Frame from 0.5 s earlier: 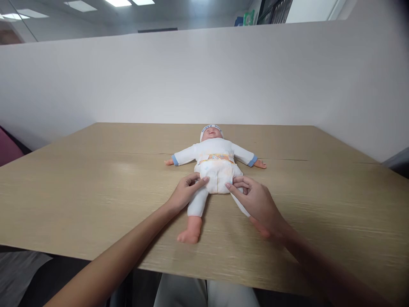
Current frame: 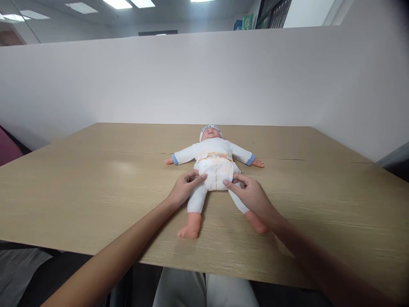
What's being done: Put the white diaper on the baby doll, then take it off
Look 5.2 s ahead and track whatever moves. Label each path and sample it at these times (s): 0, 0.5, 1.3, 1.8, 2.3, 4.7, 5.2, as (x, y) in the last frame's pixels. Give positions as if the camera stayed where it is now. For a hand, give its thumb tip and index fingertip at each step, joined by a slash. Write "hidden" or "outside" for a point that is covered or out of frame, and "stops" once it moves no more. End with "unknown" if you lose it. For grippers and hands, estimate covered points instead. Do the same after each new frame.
baby doll in white clothes: (214, 163) (214, 163) (223, 168) hidden outside outside outside
white diaper: (215, 171) (218, 172) (228, 178) (228, 178) (228, 178) hidden hidden
left hand: (209, 175)/(206, 181) (191, 168)/(189, 168) (198, 160)/(187, 158) unknown
right hand: (224, 180)/(225, 184) (237, 180)/(235, 181) (237, 161)/(239, 160) outside outside unknown

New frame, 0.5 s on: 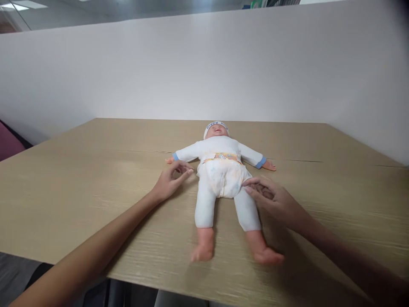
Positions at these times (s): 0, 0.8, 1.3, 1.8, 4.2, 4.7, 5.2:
baby doll in white clothes: (221, 166) (230, 171) hidden outside outside outside outside
white diaper: (223, 175) (235, 181) (235, 181) (235, 181) hidden hidden outside
left hand: (193, 171)/(191, 170) (202, 162)/(190, 159) unknown
right hand: (247, 187)/(244, 187) (246, 163)/(247, 162) outside outside unknown

